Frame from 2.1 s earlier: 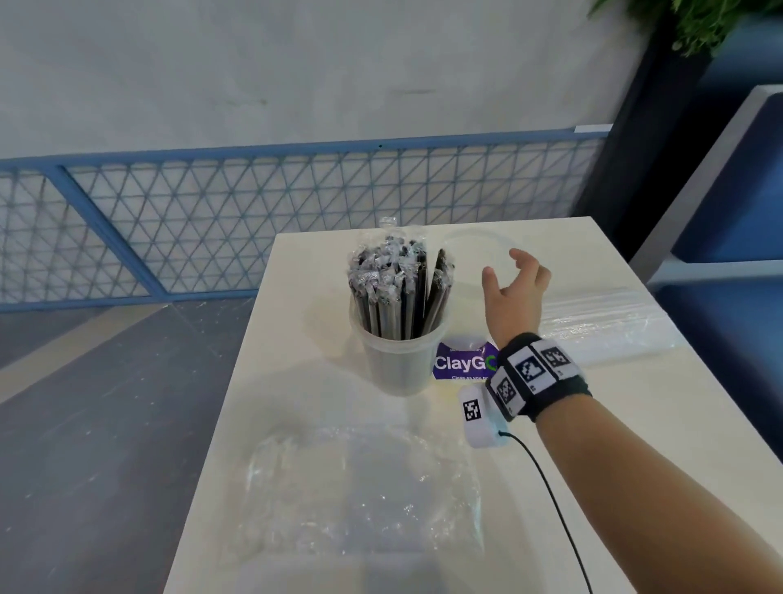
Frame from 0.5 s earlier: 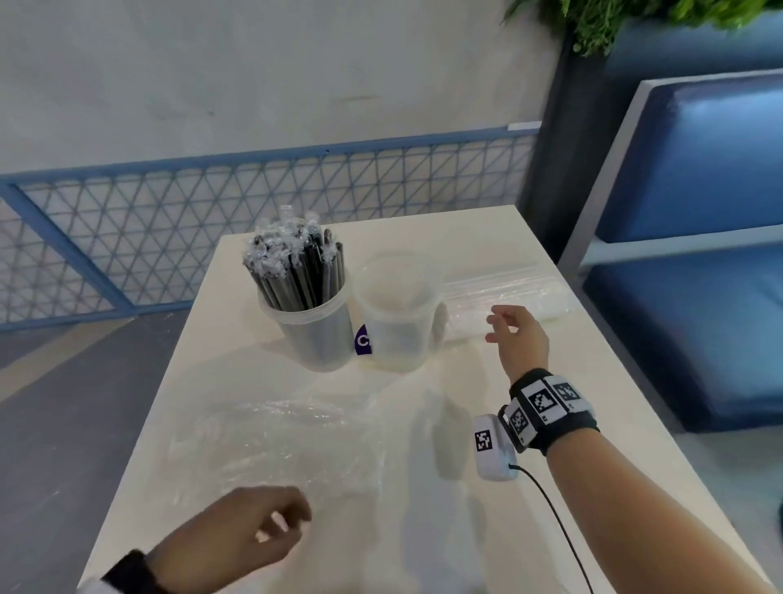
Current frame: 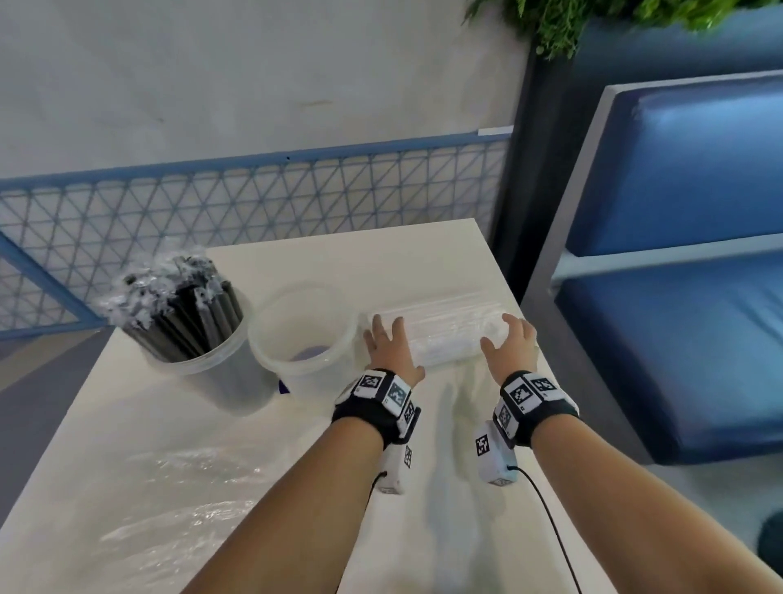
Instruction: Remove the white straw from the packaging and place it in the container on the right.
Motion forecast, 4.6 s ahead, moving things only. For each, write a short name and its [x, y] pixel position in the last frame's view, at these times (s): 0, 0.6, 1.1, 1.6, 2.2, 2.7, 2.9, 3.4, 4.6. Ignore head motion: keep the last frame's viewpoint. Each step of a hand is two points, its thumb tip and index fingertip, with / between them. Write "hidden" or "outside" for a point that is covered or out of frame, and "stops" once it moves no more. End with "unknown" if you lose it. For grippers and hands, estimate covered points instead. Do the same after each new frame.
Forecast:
clear plastic pack of white straws: [440, 331] [446, 343] [470, 342] [382, 390] [165, 426] [174, 429] [173, 424] [169, 426] [161, 438]
left hand: [419, 368]/[398, 319] [406, 385]/[400, 333] [416, 403]/[409, 370] [383, 458]/[361, 400] [170, 450]/[140, 412] [172, 448]/[141, 398] [171, 437]/[141, 397] [175, 439]/[150, 387] [177, 449]/[138, 398]
right hand: [485, 338]/[504, 316] [486, 339]/[515, 324] [525, 315]/[570, 304] [387, 349]/[434, 316] [146, 405]/[190, 337] [193, 373]/[218, 361] [184, 374]/[202, 367] [145, 406]/[150, 412] [113, 368]/[95, 379]

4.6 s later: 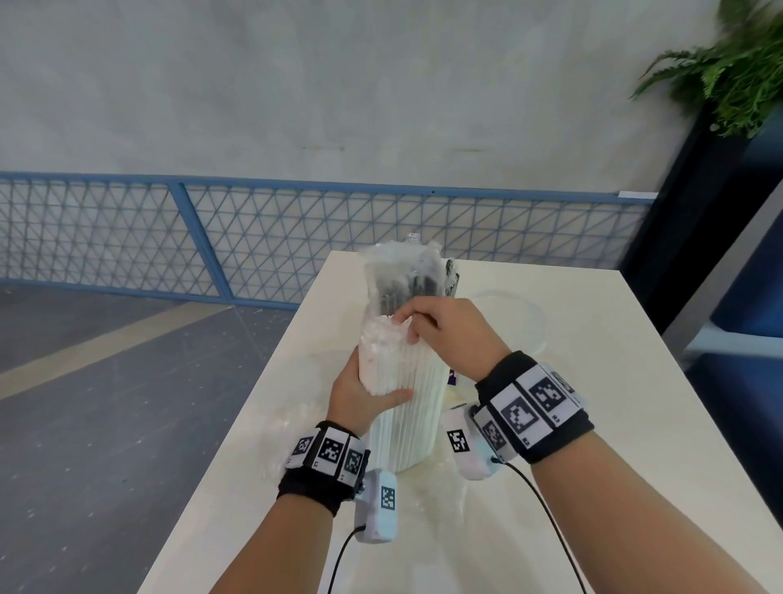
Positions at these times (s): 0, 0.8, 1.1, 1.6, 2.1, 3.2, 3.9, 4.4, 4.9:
clear plastic pack of white straws: [404, 380] [407, 382] [405, 381] [404, 368] [389, 373] [387, 374] [388, 368] [395, 369] [400, 369]
bunch of white wrapped straws: hidden hidden hidden [413, 316] [400, 324] [413, 291] [421, 286] [432, 282] [453, 264]
left hand: [413, 392]/[383, 347] [420, 400]/[399, 348] [414, 392]/[400, 359] [406, 382]/[390, 358] [408, 369]/[385, 341] [402, 365]/[390, 346] [382, 312]/[379, 329] [383, 313]/[381, 330] [430, 363]/[394, 327]
right hand: [416, 313]/[395, 319] [397, 363]/[387, 332] [397, 346]/[384, 332] [397, 295]/[398, 261] [384, 304]/[398, 283] [391, 264]/[395, 257] [402, 255]/[407, 263] [399, 282]/[414, 277] [411, 277]/[422, 275]

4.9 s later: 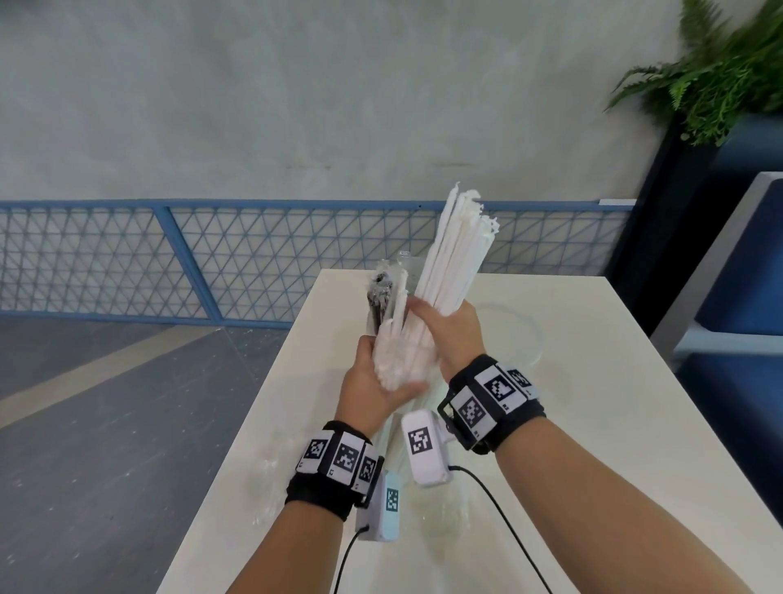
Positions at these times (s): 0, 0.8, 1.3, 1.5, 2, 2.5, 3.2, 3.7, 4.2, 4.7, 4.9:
clear plastic pack of white straws: [398, 389] [412, 370] [416, 372] [414, 372] [410, 371] [392, 372] [396, 379] stops
bunch of white wrapped straws: [445, 282] [544, 260] [539, 265] [506, 307] [510, 345] stops
left hand: [427, 382]/[390, 347] [402, 362]/[389, 347] [410, 362]/[397, 348] [408, 362]/[392, 343] [408, 362]/[388, 339] [410, 375]/[373, 337] [409, 369]/[379, 340] [409, 381]/[378, 342] [407, 380]/[380, 343] [404, 389]/[376, 342] [405, 383]/[373, 341]
right hand: [404, 297]/[415, 293] [513, 242]/[513, 249] [501, 272]/[518, 266] [487, 291]/[502, 282] [421, 312]/[445, 290] [417, 324]/[411, 299] [409, 378]/[410, 327] [412, 367]/[436, 355] [423, 340]/[433, 345] [410, 369]/[403, 326] [405, 364]/[390, 337]

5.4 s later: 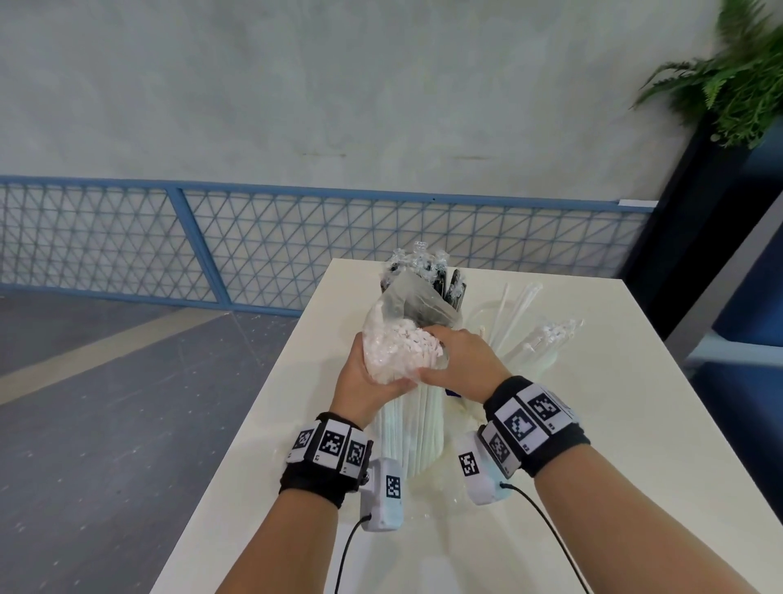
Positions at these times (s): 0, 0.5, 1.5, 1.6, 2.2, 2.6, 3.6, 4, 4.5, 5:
clear plastic pack of white straws: [407, 380] [414, 387] [409, 374] [410, 374] [413, 374] [415, 371] [415, 372] [424, 370] [434, 368] [443, 373]
bunch of white wrapped straws: hidden [437, 374] [457, 330] [464, 318] [483, 280] [475, 296] [536, 264] [624, 226] [640, 222] [526, 304]
left hand: [421, 386]/[389, 332] [430, 391]/[400, 336] [435, 385]/[403, 337] [438, 387]/[402, 334] [426, 355]/[404, 330] [430, 355]/[407, 327] [419, 353]/[399, 328] [418, 349]/[400, 326] [432, 344]/[412, 323] [439, 351]/[415, 321]
right hand: [409, 371]/[418, 330] [417, 359]/[423, 342] [438, 304]/[452, 291] [444, 289]/[457, 282] [467, 244]/[471, 252] [433, 314]/[442, 289] [502, 257]/[507, 262] [584, 213]/[595, 216] [588, 221]/[618, 218] [522, 273]/[534, 260]

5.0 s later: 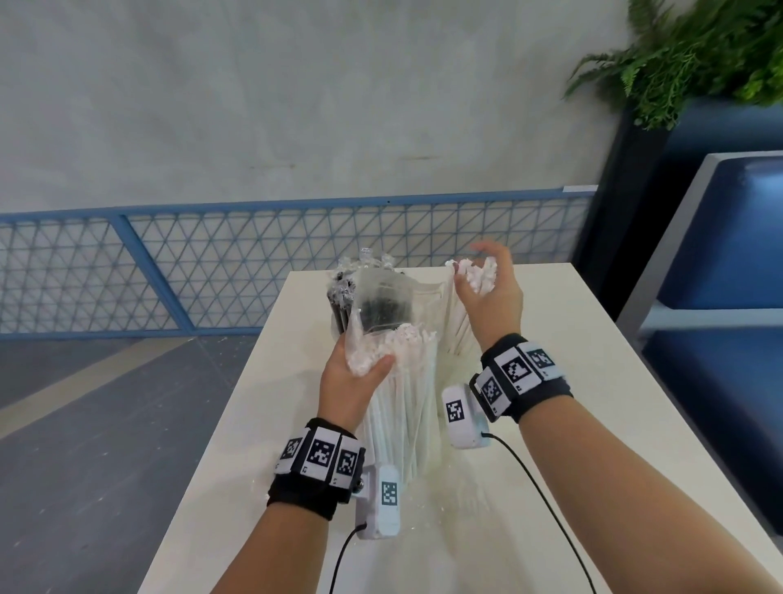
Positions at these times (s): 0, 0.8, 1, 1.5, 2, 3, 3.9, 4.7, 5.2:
clear plastic pack of white straws: [396, 377] [387, 380] [389, 382] [394, 391] [391, 404] [382, 395] [383, 395] [393, 390] [396, 389]
bunch of white wrapped straws: hidden hidden hidden hidden [400, 379] [436, 319] [508, 280] [467, 298] [452, 314]
left hand: [389, 356]/[365, 328] [386, 371]/[362, 338] [392, 374]/[363, 340] [400, 388]/[373, 348] [393, 398]/[373, 355] [396, 389]/[376, 364] [387, 380]/[365, 356] [392, 384]/[371, 359] [396, 387]/[376, 361]
right hand: [460, 270]/[470, 256] [443, 308]/[463, 274] [441, 275]/[458, 253] [401, 378]/[394, 330] [394, 384]/[396, 343] [426, 267]/[428, 266] [486, 265]/[484, 266] [456, 272]/[479, 243] [441, 308]/[429, 296]

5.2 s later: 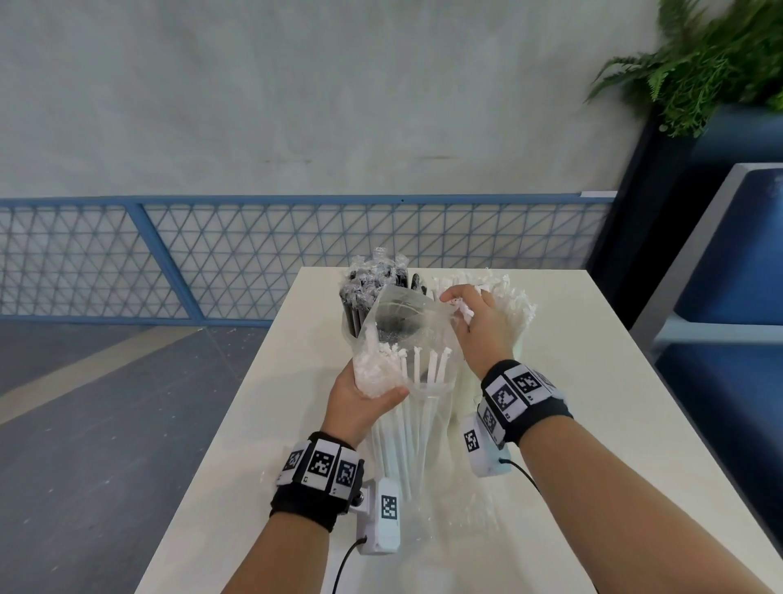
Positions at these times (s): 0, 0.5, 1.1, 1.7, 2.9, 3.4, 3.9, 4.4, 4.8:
clear plastic pack of white straws: [405, 392] [399, 397] [395, 410] [396, 424] [391, 421] [389, 420] [385, 390] [388, 385] [387, 384]
bunch of white wrapped straws: hidden hidden [410, 387] [414, 386] [443, 330] [488, 290] [548, 269] [544, 212] [535, 205]
left hand: [405, 390]/[386, 362] [405, 393]/[386, 362] [413, 418]/[388, 350] [418, 418]/[407, 368] [419, 412]/[414, 380] [413, 408]/[406, 382] [390, 390]/[378, 377] [391, 385]/[383, 375] [393, 384]/[380, 370]
right hand: [454, 312]/[443, 299] [424, 359]/[416, 345] [391, 401]/[391, 353] [389, 398]/[390, 369] [412, 351]/[417, 332] [444, 292]/[455, 276] [521, 251]/[525, 249] [503, 223]/[510, 221] [477, 229]/[483, 245]

